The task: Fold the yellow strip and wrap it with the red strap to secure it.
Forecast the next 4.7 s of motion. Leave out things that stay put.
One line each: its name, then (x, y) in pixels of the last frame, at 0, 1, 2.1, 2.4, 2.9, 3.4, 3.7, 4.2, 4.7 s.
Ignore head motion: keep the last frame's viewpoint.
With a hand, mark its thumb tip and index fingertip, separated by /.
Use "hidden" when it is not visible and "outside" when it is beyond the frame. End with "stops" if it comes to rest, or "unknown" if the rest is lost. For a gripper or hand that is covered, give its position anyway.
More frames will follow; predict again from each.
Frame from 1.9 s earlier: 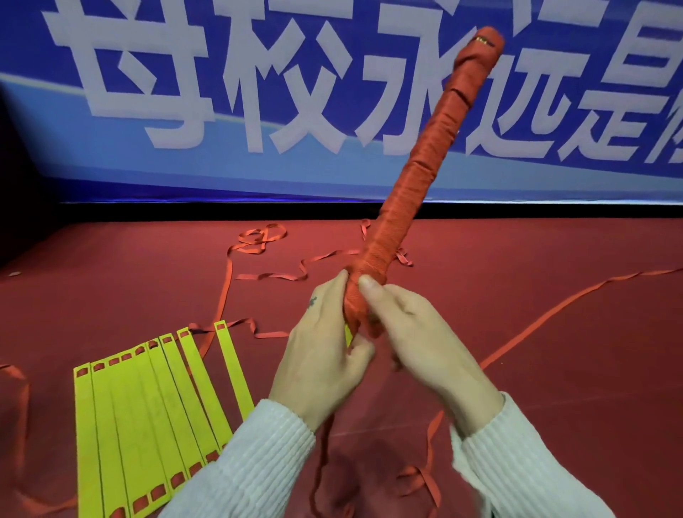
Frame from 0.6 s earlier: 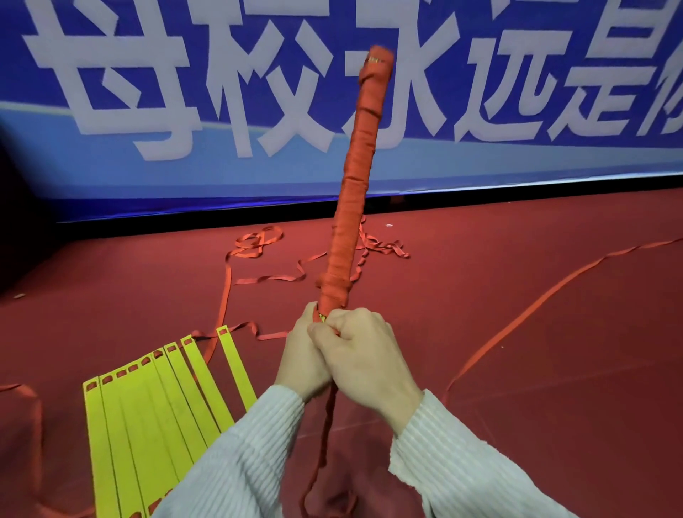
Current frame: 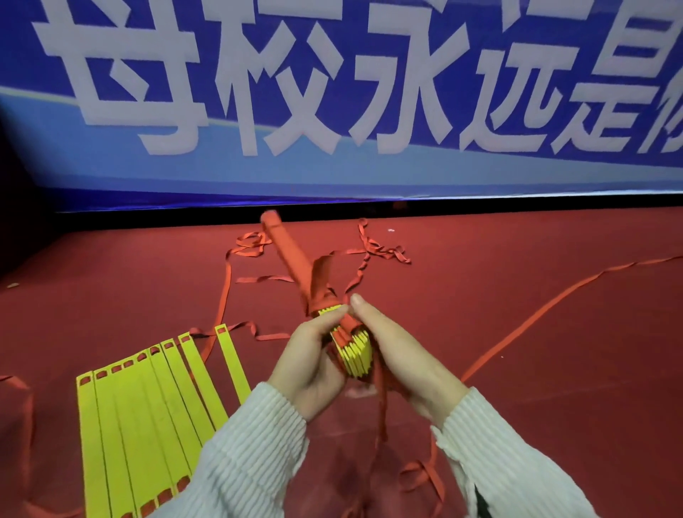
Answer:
bundle of yellow strips wrapped in red: (312, 286) (347, 404) (333, 378) (340, 396) (334, 395) (331, 392) (359, 401) (353, 385) (333, 393)
long red strap: (381, 411) (416, 410) (395, 370) (396, 392) (411, 387) (418, 379) (403, 419) (388, 402) (367, 436)
left hand: (353, 309)/(373, 315) (372, 351)/(354, 314) (330, 288)/(328, 276) (349, 303)/(343, 284) (345, 303)/(323, 282) (330, 296)/(316, 275) (370, 323)/(363, 290) (372, 331)/(352, 289) (360, 351)/(348, 338)
right hand: (345, 301)/(330, 319) (359, 315)/(363, 335) (386, 302)/(378, 286) (404, 306)/(405, 300) (383, 302)/(383, 301) (390, 293)/(374, 276) (369, 281)/(378, 289) (326, 281)/(336, 238) (328, 334)/(324, 301)

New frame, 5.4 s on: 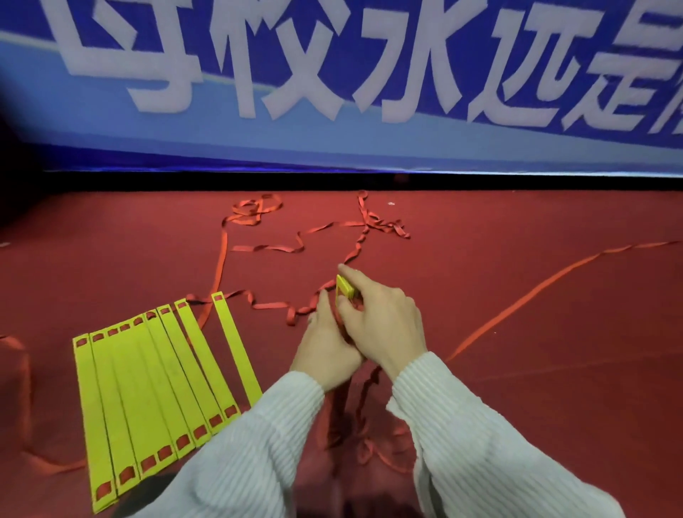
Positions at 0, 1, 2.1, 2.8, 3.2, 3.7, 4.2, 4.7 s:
bundle of yellow strips wrapped in red: (339, 363) (384, 363) (379, 341) (403, 335) (408, 334) (402, 332) (384, 318) (377, 308)
long red strap: (365, 401) (423, 371) (431, 332) (441, 332) (452, 332) (478, 337) (459, 313) (460, 309)
left hand: (378, 342)/(335, 296) (405, 322)/(393, 283) (404, 357)/(399, 333) (428, 368)/(419, 348) (449, 358)/(418, 334) (421, 368)/(410, 356) (387, 331)/(368, 316) (406, 316)/(378, 286)
right hand: (341, 297)/(338, 260) (430, 205)/(401, 209) (446, 178)/(441, 219) (465, 179)/(447, 205) (453, 187)/(448, 215) (458, 182)/(444, 209) (447, 173)/(451, 215) (460, 188)/(466, 225)

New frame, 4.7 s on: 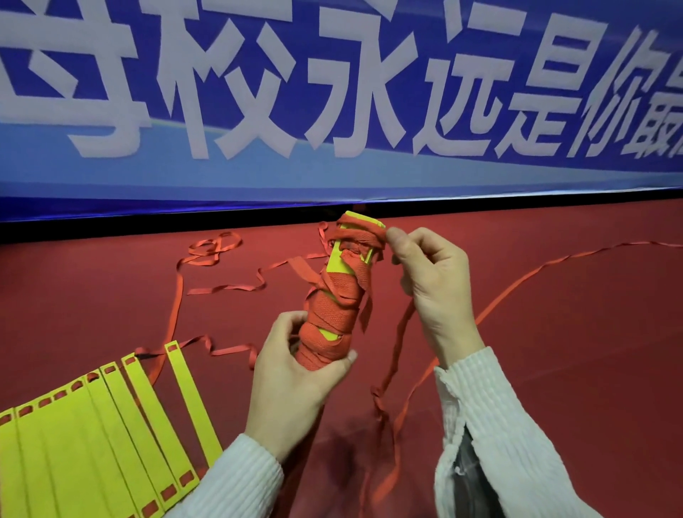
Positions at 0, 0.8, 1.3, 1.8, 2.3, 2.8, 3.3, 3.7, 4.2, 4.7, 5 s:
bundle of yellow strips wrapped in red: (320, 352) (354, 384) (363, 379) (358, 385) (362, 379) (364, 390) (363, 377) (346, 375) (350, 365) (351, 362) (358, 367)
long red strap: (398, 347) (406, 374) (404, 375) (405, 430) (404, 375) (405, 428) (397, 423) (404, 441) (408, 402) (386, 394) (406, 438)
left hand: (354, 356)/(323, 328) (393, 406)/(368, 395) (407, 398)/(379, 361) (393, 424)/(386, 397) (405, 398)/(369, 371) (406, 415)/(395, 403) (409, 387)/(374, 356) (388, 403)/(386, 387) (378, 370)/(365, 341) (366, 344)/(371, 336) (358, 341)/(386, 359)
right hand: (387, 230)/(395, 264) (379, 233)/(376, 251) (394, 225)/(383, 267) (383, 225)/(374, 277) (373, 233)/(366, 251) (377, 231)/(368, 255) (385, 225)/(374, 255) (364, 232)/(361, 289) (410, 218)/(418, 282) (418, 223)/(409, 251) (402, 215)/(377, 243)

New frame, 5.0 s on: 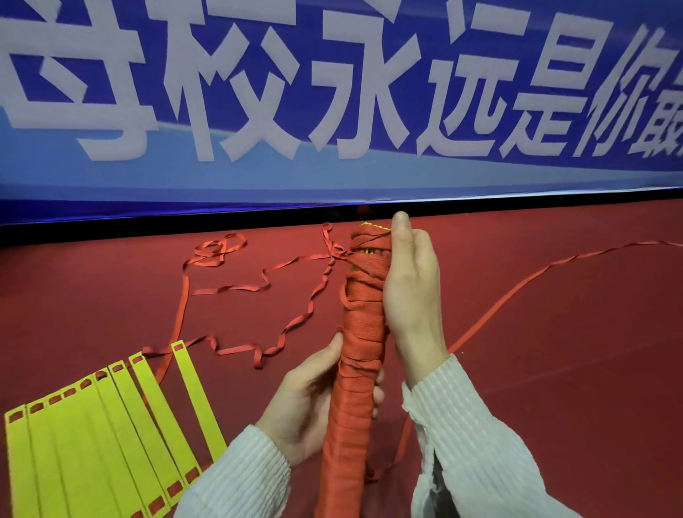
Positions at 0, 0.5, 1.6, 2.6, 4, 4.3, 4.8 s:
long red strap: (406, 433) (414, 426) (383, 438) (395, 447) (395, 378) (393, 415) (401, 369)
left hand: (357, 337)/(386, 355) (406, 394)/(393, 392) (400, 389)/(383, 372) (400, 396)/(388, 370) (409, 395)/(377, 361) (395, 391)/(379, 373) (392, 397)/(368, 371)
right hand: (401, 214)/(377, 242) (397, 214)/(377, 265) (364, 228)/(369, 252) (355, 231)/(356, 252) (360, 237)/(372, 244) (354, 240)/(367, 243) (336, 259)/(344, 257)

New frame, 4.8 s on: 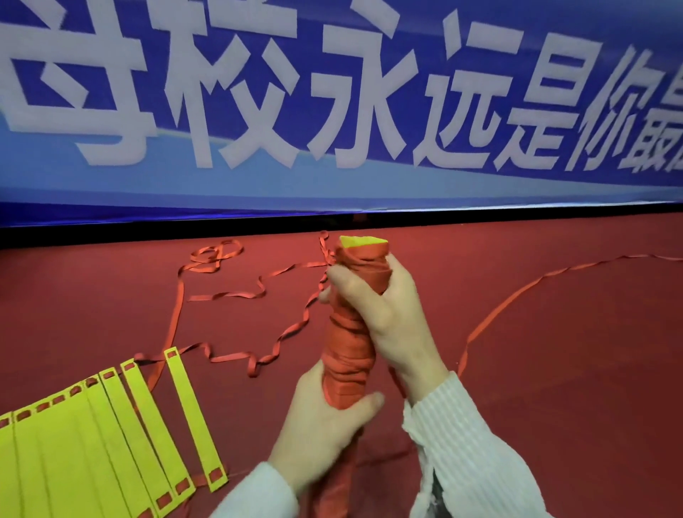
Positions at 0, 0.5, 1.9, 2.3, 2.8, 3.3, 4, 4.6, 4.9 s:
bundle of yellow strips wrapped in red: (347, 374) (350, 376) (345, 383) (344, 382) (341, 381) (337, 384) (328, 387) (330, 389) (330, 395)
long red strap: (397, 379) (397, 396) (393, 386) (472, 367) (515, 404) (500, 388) (495, 397) (486, 394) (514, 422)
left hand: (389, 406)/(365, 380) (386, 407)/(376, 394) (376, 413)/(376, 392) (387, 399)/(374, 384) (390, 394)/(364, 372) (377, 397)/(371, 382) (360, 401)/(355, 404) (375, 391)/(352, 372) (371, 374)/(363, 375)
right hand: (335, 270)/(342, 268) (345, 269)/(346, 275) (343, 277)/(334, 267) (332, 269)/(335, 273) (326, 288)/(334, 262) (326, 272)/(329, 273) (311, 299)/(316, 285) (316, 289)/(328, 261) (310, 288)/(321, 274)

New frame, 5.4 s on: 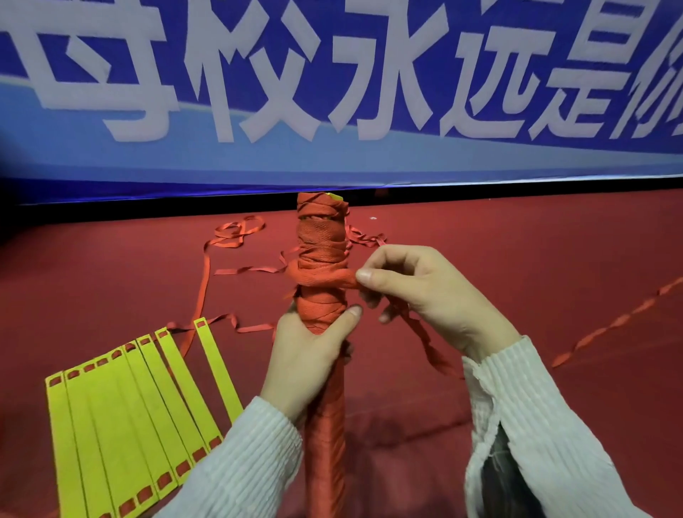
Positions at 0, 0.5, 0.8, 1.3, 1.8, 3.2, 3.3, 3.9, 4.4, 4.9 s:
bundle of yellow strips wrapped in red: (323, 347) (327, 336) (329, 332) (336, 337) (350, 337) (351, 337) (347, 332) (317, 330) (291, 331) (304, 323)
long red strap: (416, 331) (426, 305) (371, 251) (412, 313) (505, 368) (404, 328) (404, 320) (364, 262) (361, 286) (366, 316)
left hand: (354, 308)/(345, 314) (348, 294)/(344, 293) (327, 281)/(334, 282) (369, 323)/(355, 305) (400, 336)/(373, 329) (337, 282)/(382, 313) (370, 307)/(365, 311) (329, 281)/(329, 287) (275, 261)/(306, 288) (315, 272)/(314, 284)
right hand: (358, 276)/(364, 286) (387, 269)/(395, 277) (364, 248)/(403, 269) (378, 259)/(384, 269) (341, 254)/(377, 281) (344, 263)/(375, 275) (362, 255)/(378, 268) (369, 272)/(372, 259) (369, 299)/(383, 301) (353, 262)/(343, 252)

